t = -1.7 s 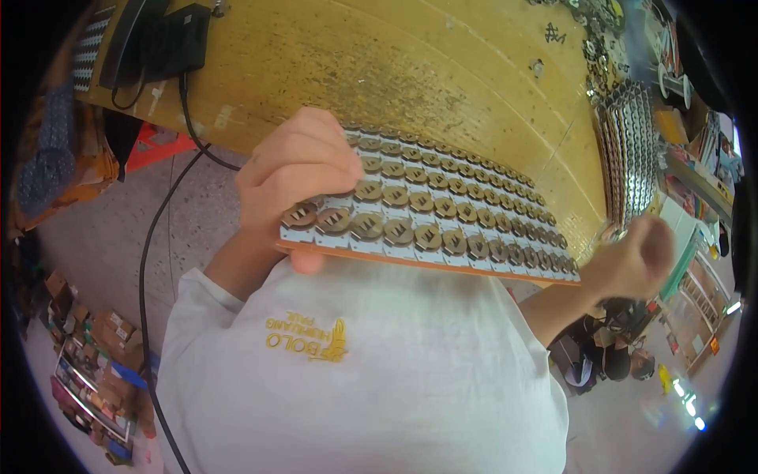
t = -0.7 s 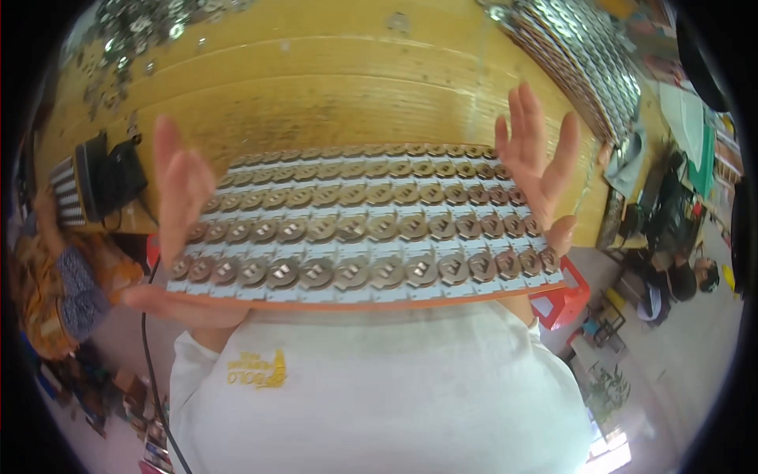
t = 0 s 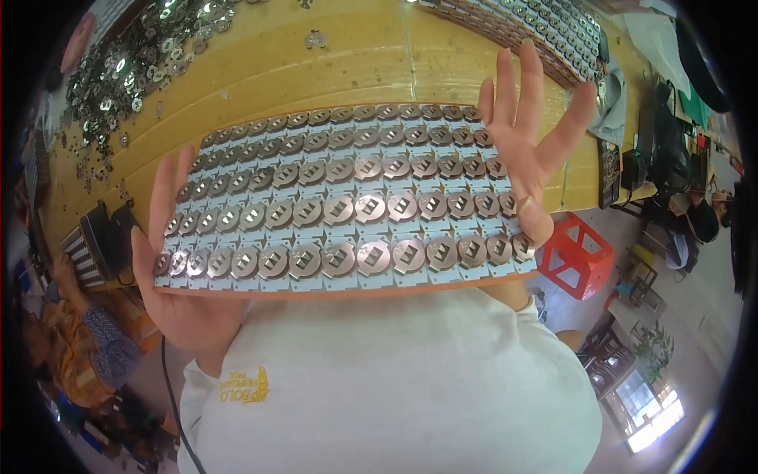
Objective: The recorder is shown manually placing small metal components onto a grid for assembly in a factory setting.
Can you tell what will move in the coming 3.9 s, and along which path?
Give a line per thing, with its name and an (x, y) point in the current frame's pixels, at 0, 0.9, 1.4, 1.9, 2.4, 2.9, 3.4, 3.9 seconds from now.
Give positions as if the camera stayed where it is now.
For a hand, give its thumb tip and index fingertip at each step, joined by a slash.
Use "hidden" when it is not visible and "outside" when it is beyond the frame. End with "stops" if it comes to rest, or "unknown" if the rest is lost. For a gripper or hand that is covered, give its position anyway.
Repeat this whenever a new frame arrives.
circuit board panel filled with metal clips: (349, 190) (370, 206) (468, 205) (403, 169) (336, 108) (341, 93) (350, 73) (481, 20)
right hand: (531, 211)/(600, 79) (604, 272)/(647, 137) (613, 296)/(664, 177) (592, 202)/(598, 82) (457, 144)/(523, 48) (434, 134)/(494, 59) (462, 107)/(484, 52) (559, 67)/(580, 49)

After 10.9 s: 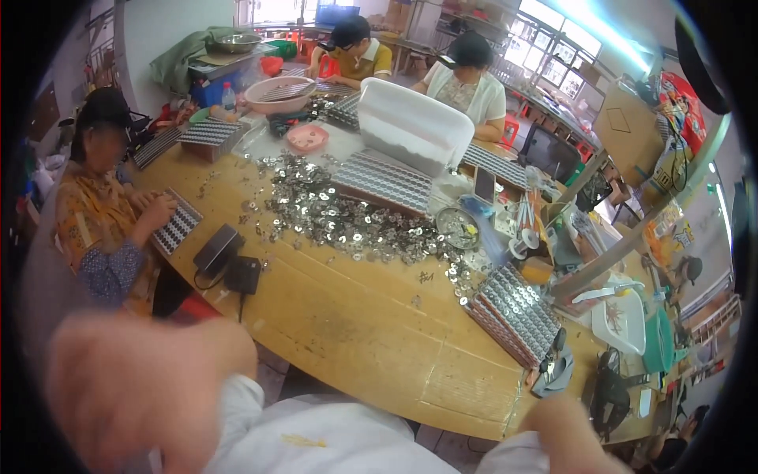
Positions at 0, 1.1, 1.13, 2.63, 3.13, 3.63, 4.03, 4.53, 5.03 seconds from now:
circuit board panel with bare round pads: (384, 180) (375, 176) (368, 174) (378, 345) (377, 342) (372, 325) stops
left hand: (139, 407)/(150, 398) (361, 180)/(361, 185) (358, 178)/(359, 182) (405, 318)/(385, 315) (404, 317)/(394, 309) (403, 320)/(398, 309) (405, 322)/(403, 314) (443, 392)/(450, 387) (431, 426)/(456, 403)
right hand: outside (482, 430)/(488, 425) (482, 429)/(488, 424) (485, 430)/(494, 425) (446, 342)/(446, 335) (431, 304)/(432, 297) (461, 330)/(459, 324) (448, 341)/(450, 332) (443, 331)/(447, 323)

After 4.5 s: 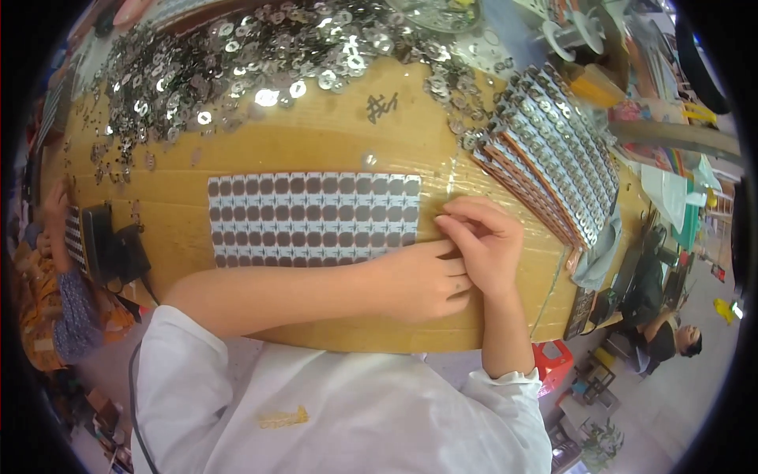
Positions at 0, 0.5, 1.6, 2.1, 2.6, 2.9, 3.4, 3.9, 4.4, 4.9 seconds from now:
round metal battery clip: hidden (429, 187) (424, 190) hidden hidden hidden hidden (408, 171) stops
round metal battery clip: (370, 160) (370, 160) (370, 160) (380, 153) (386, 151) (387, 159) (395, 166) (402, 183) (404, 184) (397, 178)
left hand: (448, 304)/(459, 291) (437, 346)/(468, 309) (441, 335)/(472, 305) (444, 340)/(475, 304) (442, 335)/(470, 302) (445, 332)/(474, 302) (441, 328)/(474, 309) (442, 329)/(469, 311) (438, 325)/(466, 308) (437, 323)/(462, 309)
right hand: (448, 219)/(449, 204) (436, 197)/(442, 182) (439, 190)/(437, 179) (395, 168)/(401, 144) (395, 169)/(400, 138) (403, 175)/(408, 149) (416, 177)/(417, 163) (426, 199)/(419, 184) (427, 195)/(429, 182) (427, 189)/(423, 170)

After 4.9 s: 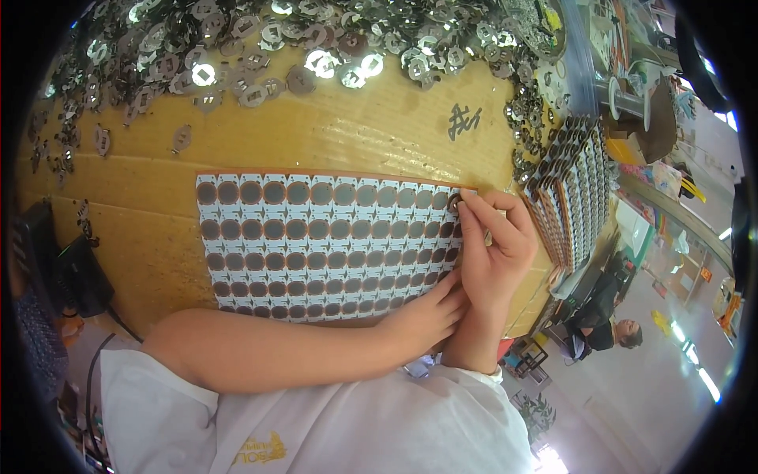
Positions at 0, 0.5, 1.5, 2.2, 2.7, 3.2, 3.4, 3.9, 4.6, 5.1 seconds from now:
round metal battery clip: hidden hidden hidden hidden hidden (409, 71) (409, 71) (434, 211) (424, 201) (424, 198)
left hand: (436, 326)/(458, 311) (443, 333)/(471, 308) (442, 336)/(469, 312) (435, 328)/(449, 313) (439, 328)/(463, 309) (444, 329)/(475, 306) (450, 335)/(475, 304) (446, 329)/(472, 308) (437, 312)/(451, 299) (439, 327)/(464, 307)
right hand: (467, 208)/(472, 191) (478, 200)/(490, 178) (456, 207)/(459, 194) (454, 207)/(458, 189) (454, 215)/(454, 194) (475, 178)/(474, 155) (442, 92)/(444, 68) (452, 219)/(440, 208) (440, 201)/(446, 194) (443, 201)/(446, 188)

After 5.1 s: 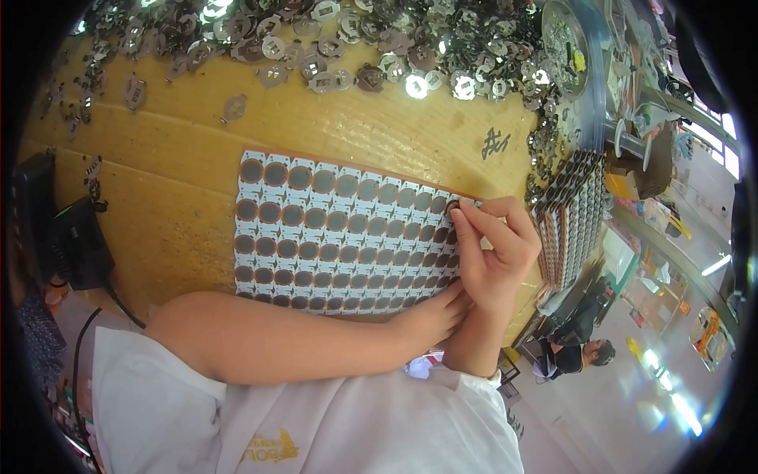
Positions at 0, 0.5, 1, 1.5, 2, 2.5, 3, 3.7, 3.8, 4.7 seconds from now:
round metal battery clip: hidden hidden (466, 158) (441, 206) (441, 202) (428, 199) (428, 199) (433, 200) stops
left hand: (434, 331)/(458, 315) (446, 334)/(474, 310) (445, 336)/(473, 314) (441, 319)/(459, 309) (438, 313)/(460, 305) (438, 320)/(451, 310) (435, 324)/(450, 314) (458, 282)/(485, 289) (467, 304)/(485, 300) (462, 307)/(477, 296)
right hand: (462, 213)/(470, 201) (461, 125)/(470, 109) (478, 170)/(483, 152) (447, 219)/(457, 206) (452, 217)/(464, 207) (448, 222)/(458, 213) (452, 214)/(454, 200) (440, 208)/(445, 189) (442, 210)/(446, 191) (440, 210)/(448, 197)

